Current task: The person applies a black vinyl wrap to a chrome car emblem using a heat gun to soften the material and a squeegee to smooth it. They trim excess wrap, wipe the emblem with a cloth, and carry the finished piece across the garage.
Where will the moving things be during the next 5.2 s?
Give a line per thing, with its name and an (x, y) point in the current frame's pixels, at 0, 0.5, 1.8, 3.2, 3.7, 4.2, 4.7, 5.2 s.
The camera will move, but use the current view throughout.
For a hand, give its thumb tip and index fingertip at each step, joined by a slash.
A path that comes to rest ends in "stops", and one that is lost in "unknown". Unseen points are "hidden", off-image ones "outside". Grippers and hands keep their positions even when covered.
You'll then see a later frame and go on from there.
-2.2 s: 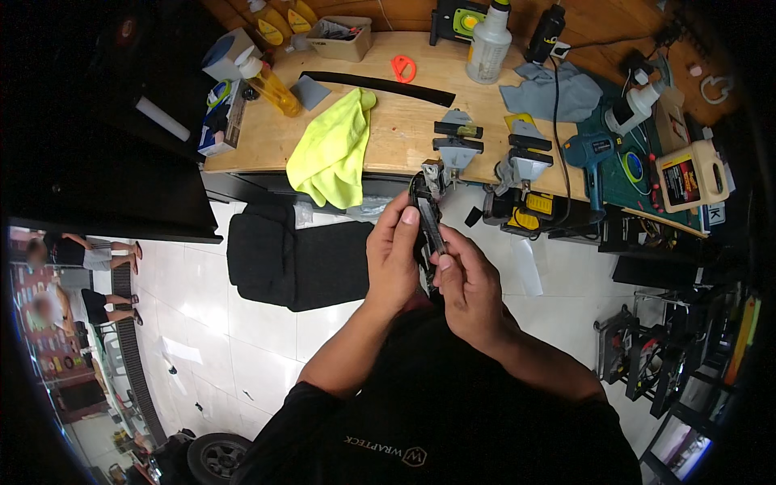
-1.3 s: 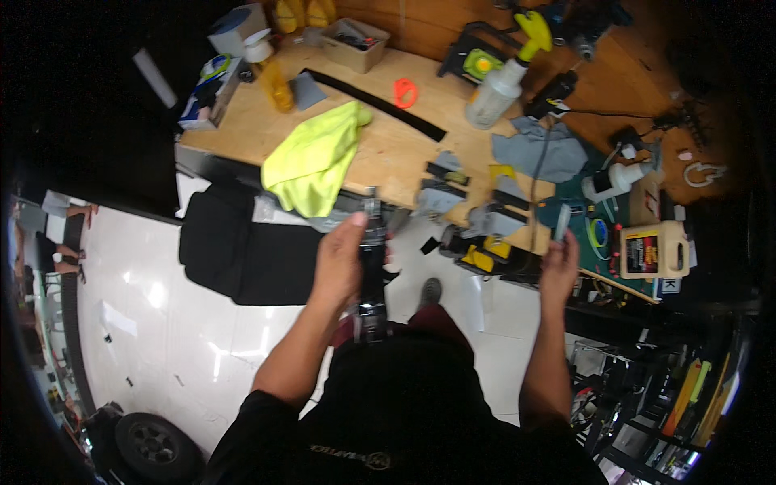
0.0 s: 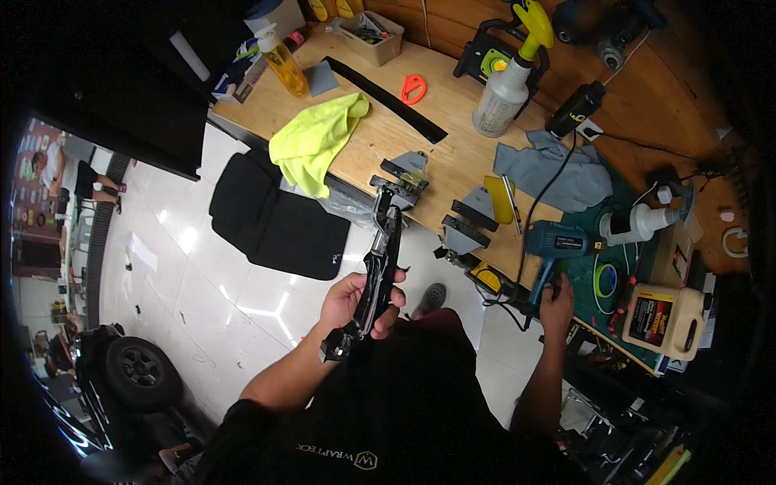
black-wrapped chrome car door handle: (373, 279) (334, 270) (259, 248) (264, 251) (258, 250) (251, 252) (299, 264) (387, 289)
teal Makita heat gun: (555, 245) (564, 238) (312, 370) (305, 370) (295, 364) (302, 360) (429, 382) (558, 292)
left hand: (364, 278)/(402, 273) (313, 266)/(352, 258) (246, 253)/(261, 230) (249, 255)/(266, 234) (244, 253)/(261, 234) (237, 251)/(259, 242) (280, 259)/(312, 257) (367, 290)/(399, 283)
right hand: (544, 289)/(563, 275) (548, 271)/(572, 270) (277, 421)/(302, 375) (273, 419)/(300, 370) (269, 419)/(294, 371) (282, 434)/(307, 374) (415, 462)/(404, 388) (557, 334)/(578, 310)

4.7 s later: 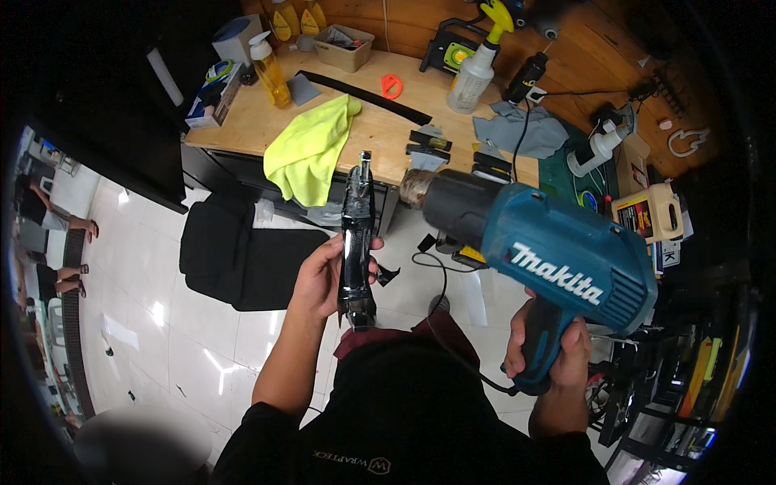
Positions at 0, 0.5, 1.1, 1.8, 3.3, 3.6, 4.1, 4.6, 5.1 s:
black-wrapped chrome car door handle: (356, 242) (447, 239) (494, 262) (492, 302) (466, 325) (457, 302) (374, 331) (297, 355) (308, 355)
teal Makita heat gun: (552, 255) (563, 217) (546, 188) stops
left hand: (337, 241)/(365, 233) (435, 242)/(453, 234) (483, 264)/(497, 255) (448, 299)/(452, 285) (426, 275)/(437, 261) (419, 250)/(444, 252) (304, 298)/(332, 280) (300, 357)/(257, 349) (322, 352)/(276, 365)
right hand: (581, 323)/(525, 287) (575, 249)/(582, 225) (544, 205)/(546, 190) (508, 251)/(473, 248) (468, 295)/(448, 271) (467, 235)/(450, 249) (342, 284)/(328, 284) (328, 302)/(307, 300) (329, 351)/(311, 344)

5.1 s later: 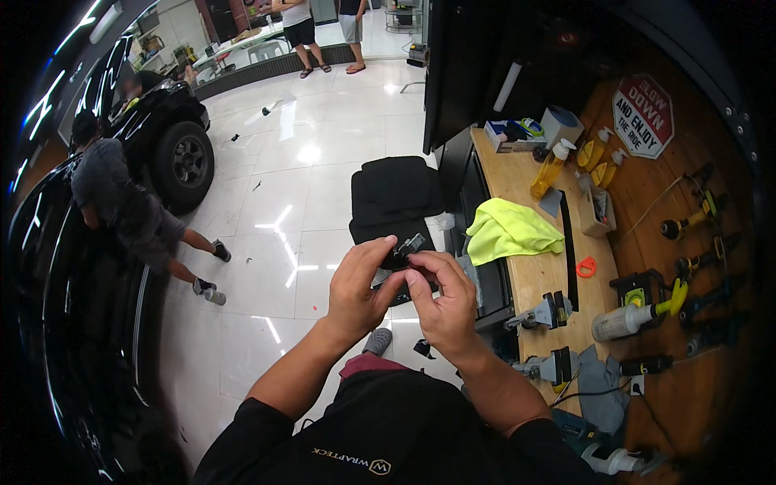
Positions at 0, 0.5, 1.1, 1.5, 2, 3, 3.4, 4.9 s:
black-wrapped chrome car door handle: (404, 261) (427, 256) (438, 270) (427, 281) (414, 290) (429, 273) (435, 277) (424, 327)
left hand: (402, 274)/(394, 239) (426, 273)/(423, 243) (437, 265)/(433, 249) (410, 268)/(414, 264) (395, 281)/(396, 276) (423, 288)/(424, 260) (428, 291)/(430, 263) (420, 341)/(430, 319)
right hand: (412, 274)/(415, 260) (436, 264)/(438, 258) (425, 290)/(437, 260) (423, 300)/(424, 271) (417, 309)/(412, 281) (438, 280)/(440, 274) (445, 279)/(446, 275) (435, 323)/(432, 319)

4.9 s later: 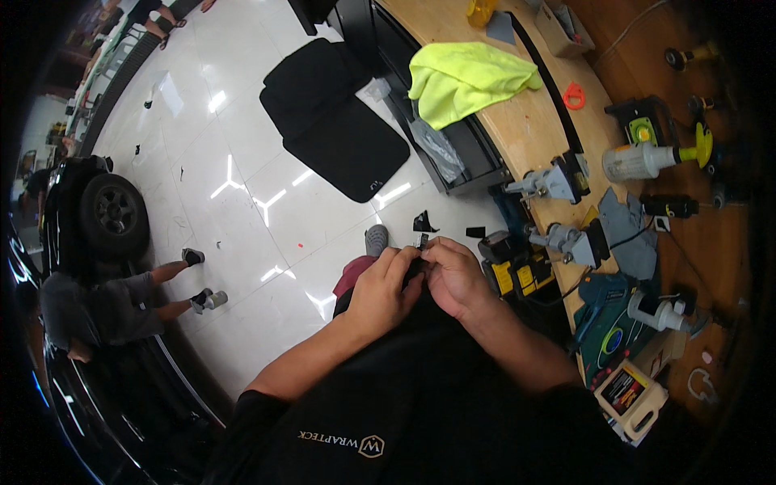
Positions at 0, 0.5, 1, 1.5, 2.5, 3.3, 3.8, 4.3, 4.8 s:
black-wrapped chrome car door handle: (416, 261) (389, 258) (396, 257) (391, 258) (405, 254) (422, 271) (406, 215) (370, 193) (350, 192)
teal Makita heat gun: (600, 295) (600, 295) (600, 295) (600, 295) (600, 295) (598, 285) (673, 341) (551, 308) (498, 294)
left hand: (419, 279)/(418, 251) (397, 272)/(389, 243) (397, 273)/(399, 243) (395, 271)/(399, 244) (416, 243)/(417, 230) (435, 246)/(425, 226) (392, 184)/(404, 183) (362, 163)/(360, 137) (324, 153)/(333, 134)
right hand: (426, 247)/(420, 244) (416, 255)/(419, 245) (407, 260)/(412, 249) (404, 257)/(406, 249) (420, 246)/(420, 240) (585, 309)/(602, 301) (643, 381)/(642, 350) (511, 359)/(516, 333) (467, 343)/(469, 317)

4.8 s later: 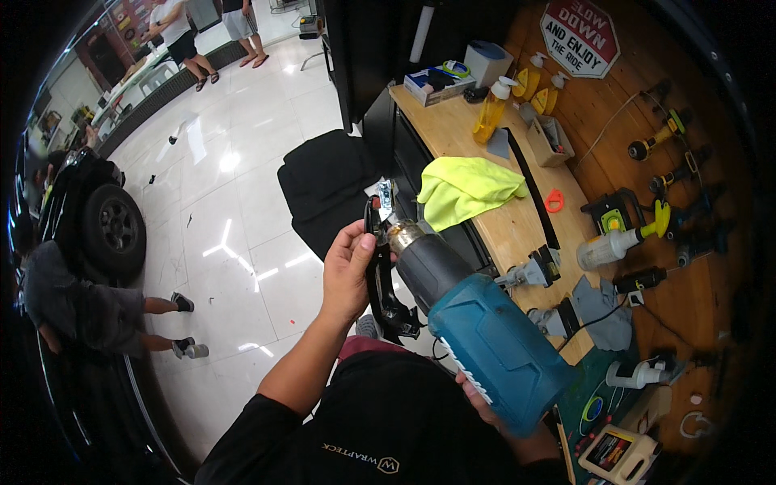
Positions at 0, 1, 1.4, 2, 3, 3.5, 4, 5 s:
black-wrapped chrome car door handle: (381, 267) (409, 270) (412, 257) (409, 263) (377, 242) (387, 236) (365, 218) (403, 271)
teal Makita heat gun: (487, 337) (514, 337) (504, 333) (491, 334) (525, 339) (510, 333) (504, 333) (494, 311)
left hand: (369, 234)/(373, 222) (407, 255)/(404, 232) (411, 253)/(403, 225) (406, 257)/(402, 230) (371, 223)/(375, 207) (390, 247)/(379, 214) (359, 199)/(359, 187) (398, 254)/(407, 236)
right hand: (464, 378)/(465, 359) (483, 385)/(483, 366) (476, 378)/(477, 365) (468, 385)/(473, 366) (486, 392)/(496, 362) (488, 381)/(501, 348) (501, 389)/(500, 341) (471, 363)/(473, 346)

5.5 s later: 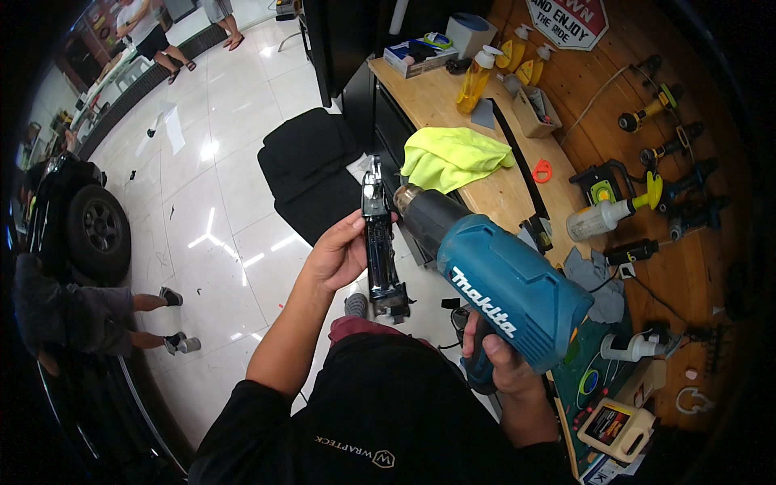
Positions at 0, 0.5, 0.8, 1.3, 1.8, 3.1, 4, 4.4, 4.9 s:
black-wrapped chrome car door handle: (380, 242) (373, 252) (379, 255) (381, 254) (386, 247) (504, 317) (475, 331) (463, 331) (468, 334)
teal Makita heat gun: (500, 281) (507, 285) (509, 282) (513, 279) (504, 289) (563, 322) (579, 328) stops
left hand: (363, 222)/(386, 210) (354, 233)/(387, 222) (361, 232)/(389, 218) (364, 228)/(388, 214) (375, 228)/(390, 210) (481, 332)/(504, 306) (489, 295)/(499, 310) (482, 298)/(482, 309) (476, 300)/(480, 294)
right hand: (484, 337)/(480, 318) (495, 339)/(488, 315) (499, 339)/(492, 309) (504, 341)/(497, 305) (483, 345)/(482, 326) (554, 352)/(572, 337) (440, 361)/(456, 324) (428, 357)/(445, 336) (467, 341)/(464, 317)

